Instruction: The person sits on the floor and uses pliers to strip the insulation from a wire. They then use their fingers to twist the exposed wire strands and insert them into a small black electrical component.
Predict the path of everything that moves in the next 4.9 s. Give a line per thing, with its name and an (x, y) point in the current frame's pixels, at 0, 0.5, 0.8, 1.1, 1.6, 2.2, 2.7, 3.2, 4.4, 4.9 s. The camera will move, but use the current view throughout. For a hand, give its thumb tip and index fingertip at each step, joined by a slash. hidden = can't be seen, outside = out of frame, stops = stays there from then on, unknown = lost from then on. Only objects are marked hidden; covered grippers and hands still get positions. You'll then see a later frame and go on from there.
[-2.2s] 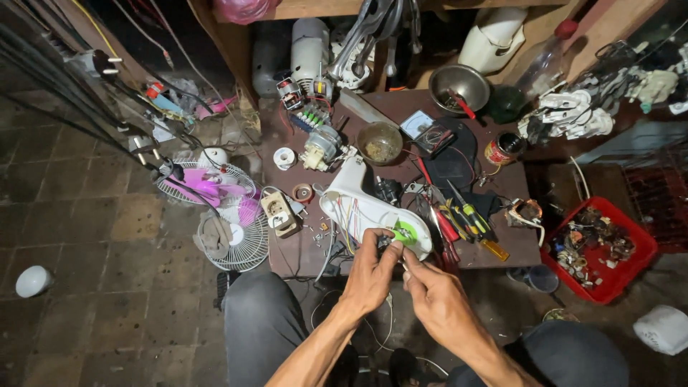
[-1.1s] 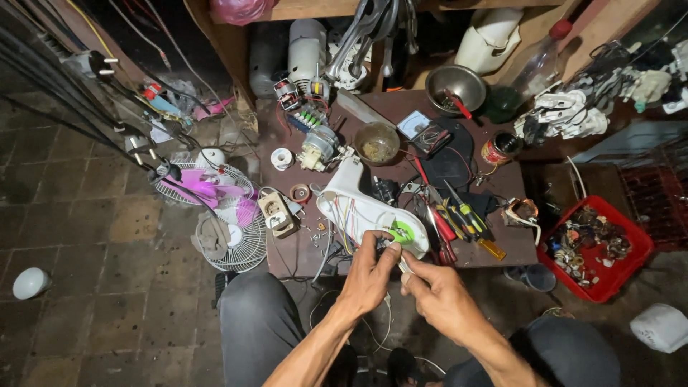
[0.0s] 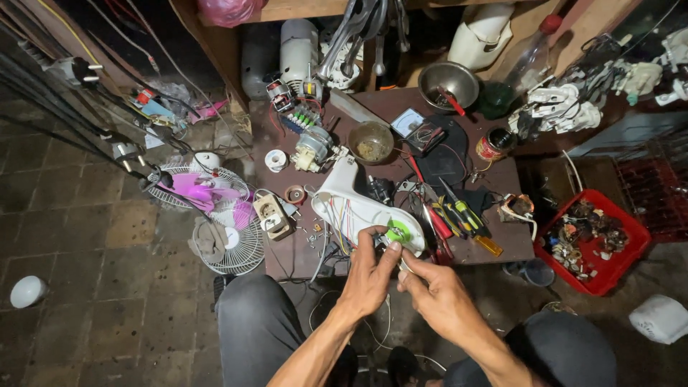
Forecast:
slim pale-yellow utility knife: (403, 266) (401, 266) (401, 262) (402, 263) hidden hidden (408, 255) (416, 257) (408, 252) (407, 259)
left hand: (393, 245)/(387, 234) (390, 244)/(385, 232) (389, 243)/(383, 231) (388, 242)/(385, 233) (391, 245)/(389, 235) (386, 244)/(387, 236) (386, 244)/(386, 236) (359, 229)/(372, 223) (392, 242)/(386, 235) (390, 241)/(386, 235)
right hand: (403, 273)/(396, 247) (400, 273)/(403, 249) (398, 271)/(394, 247) (401, 273)/(400, 248) (411, 275)/(402, 245) (412, 271)/(400, 245) (406, 271)/(399, 244) (420, 276)/(398, 241) (403, 269)/(398, 241) (402, 272)/(397, 245)

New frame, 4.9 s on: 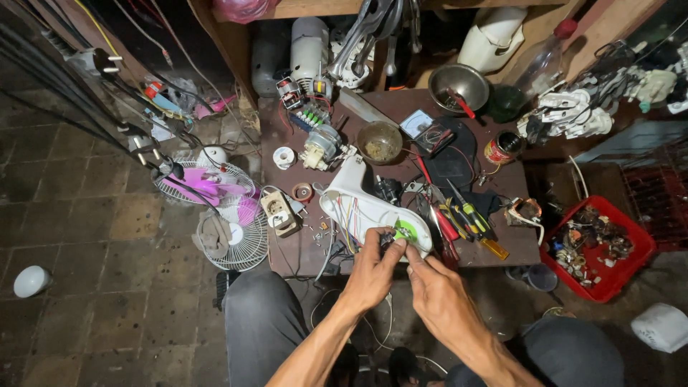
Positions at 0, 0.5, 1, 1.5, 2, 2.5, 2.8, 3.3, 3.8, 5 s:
small black rotary switch with wire stubs: (387, 242) (391, 244) (387, 243) (390, 243) (387, 245) (387, 242) (384, 234) (392, 238) (380, 235) (361, 236)
slim pale-yellow utility knife: (416, 259) (414, 264) (415, 263) (416, 261) (416, 250) (424, 245) (441, 242) (426, 256) (459, 214) (450, 225)
left hand: (400, 241)/(395, 234) (405, 245)/(398, 244) (399, 242)/(395, 239) (405, 245)/(398, 236) (396, 266)/(398, 234) (384, 263)/(398, 233) (375, 228)/(392, 218) (392, 248)/(401, 220) (382, 248)/(384, 220) (347, 226)/(355, 237)
right hand: (411, 272)/(406, 245) (416, 272)/(413, 250) (412, 272)/(407, 248) (414, 274)/(407, 248) (421, 267)/(416, 239) (425, 262)/(424, 231) (417, 257)/(423, 233) (406, 256)/(406, 247) (465, 233)/(465, 208) (452, 225)/(463, 206)

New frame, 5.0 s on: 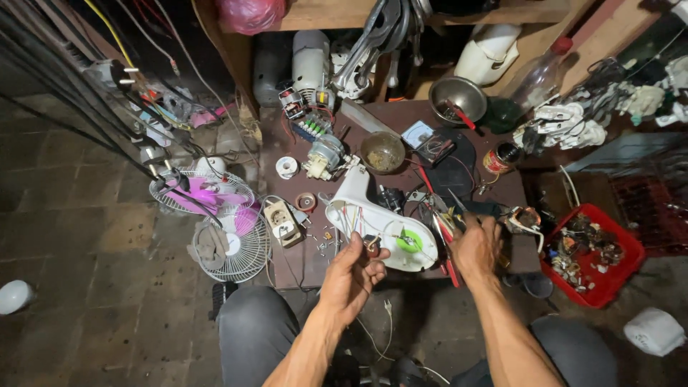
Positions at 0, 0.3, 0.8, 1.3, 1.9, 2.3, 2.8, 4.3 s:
small black rotary switch with wire stubs: (371, 246) (371, 238) (367, 229) (373, 234) (378, 236) (366, 233) (369, 236) (382, 259)
long-nose pliers with lime-green handles: (463, 211) (463, 211) (463, 211) (482, 213) (476, 269) (404, 296) (406, 307) (433, 315)
left hand: (357, 236)/(365, 247) (362, 242)/(362, 232) (362, 240)/(360, 222) (373, 245)/(369, 221) (370, 241)/(383, 215) (357, 231)/(370, 219) (360, 235)/(376, 224) (389, 260)/(393, 247)
right hand: (455, 234)/(466, 215) (511, 222)/(518, 211) (462, 262)/(472, 274) (479, 231)/(486, 214) (465, 270)/(445, 263) (403, 310)/(393, 294) (406, 324)/(395, 322) (416, 321)/(403, 328)

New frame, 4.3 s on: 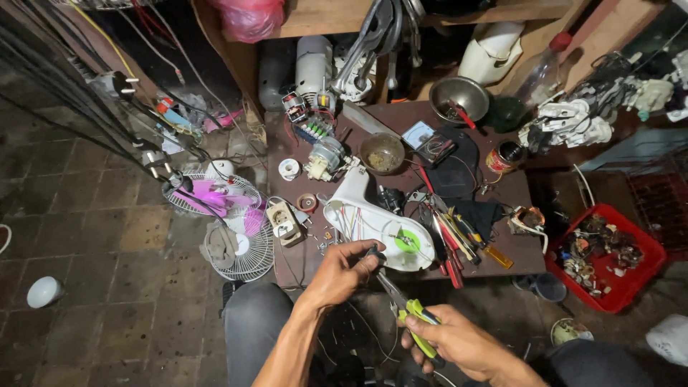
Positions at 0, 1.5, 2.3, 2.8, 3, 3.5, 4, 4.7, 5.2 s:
small black rotary switch with wire stubs: (373, 257) (360, 266) (370, 273) (372, 275) (372, 276) (362, 270) (351, 253) (349, 262) (353, 267)
long-nose pliers with lime-green handles: (409, 310) (396, 329) (396, 331) (397, 330) (396, 330) (395, 324) (420, 299) (394, 312) (393, 317)
left hand: (379, 258)/(384, 246) (368, 238)/(366, 260) (379, 246)/(376, 266) (377, 252)/(375, 271) (376, 252)/(375, 273) (364, 241)/(365, 261) (352, 232)/(356, 244) (340, 231)/(356, 250) (354, 247)/(355, 259)
right hand: (407, 319)/(396, 326) (398, 352)/(392, 341) (399, 353)/(389, 343) (389, 333)/(386, 352) (388, 331)/(389, 351) (386, 336)/(387, 347) (425, 319)/(418, 272) (391, 327)/(386, 309) (386, 329)/(377, 326)

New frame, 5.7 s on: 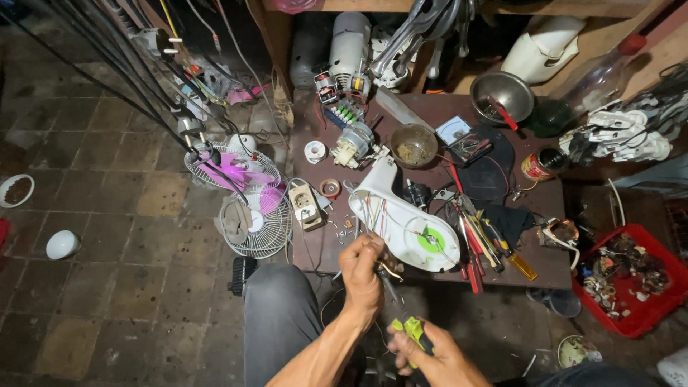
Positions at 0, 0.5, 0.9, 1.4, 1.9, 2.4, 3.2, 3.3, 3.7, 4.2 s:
small black rotary switch with wire stubs: (377, 263) (378, 266) (372, 267) (362, 264) (370, 266) (374, 269) (367, 273) (363, 271) (356, 273) (356, 250)
long-nose pliers with lime-green handles: (406, 326) (402, 329) (399, 330) (394, 326) (395, 333) (401, 333) (401, 326) (401, 323) (402, 309) (404, 292)
left hand: (379, 244)/(383, 261) (375, 248)/(375, 265) (365, 247)/(368, 267) (358, 242)/(368, 262) (367, 247)/(373, 266) (367, 247)/(373, 267) (360, 253)/(366, 273) (355, 251)/(356, 275) (340, 252)/(356, 266) (345, 238)/(356, 247)
right hand: (400, 334)/(387, 332) (384, 329)/(391, 351) (381, 332)/(394, 349) (380, 338)/(368, 330) (381, 335)/(371, 337) (382, 331)/(385, 356) (386, 325)/(391, 330) (390, 320)/(402, 325) (406, 320)/(411, 308) (392, 303)/(395, 290)

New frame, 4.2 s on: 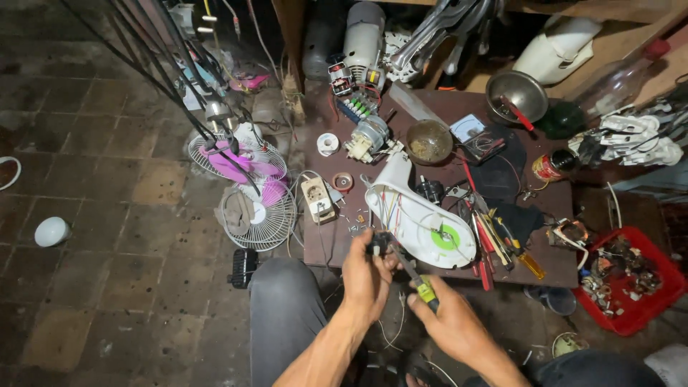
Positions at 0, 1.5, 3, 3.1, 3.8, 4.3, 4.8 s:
small black rotary switch with wire stubs: (380, 244) (392, 267) (390, 265) (390, 252) (387, 243) (377, 248) (384, 255)
long-nose pliers with lime-green handles: (424, 288) (415, 328) (415, 322) (418, 303) (427, 311) (419, 313) (416, 313)
left hand: (368, 232)/(379, 241) (388, 255)/(402, 261) (378, 253)/(385, 269) (377, 240)/(387, 255) (374, 229)/(392, 236) (370, 236)/(390, 244) (377, 240)/(396, 248)
right hand: (412, 299)/(413, 285) (402, 334)/(394, 325) (395, 319)/(401, 318) (403, 307)/(416, 303) (413, 326)/(424, 319) (415, 322)/(414, 291) (411, 321)/(405, 288)

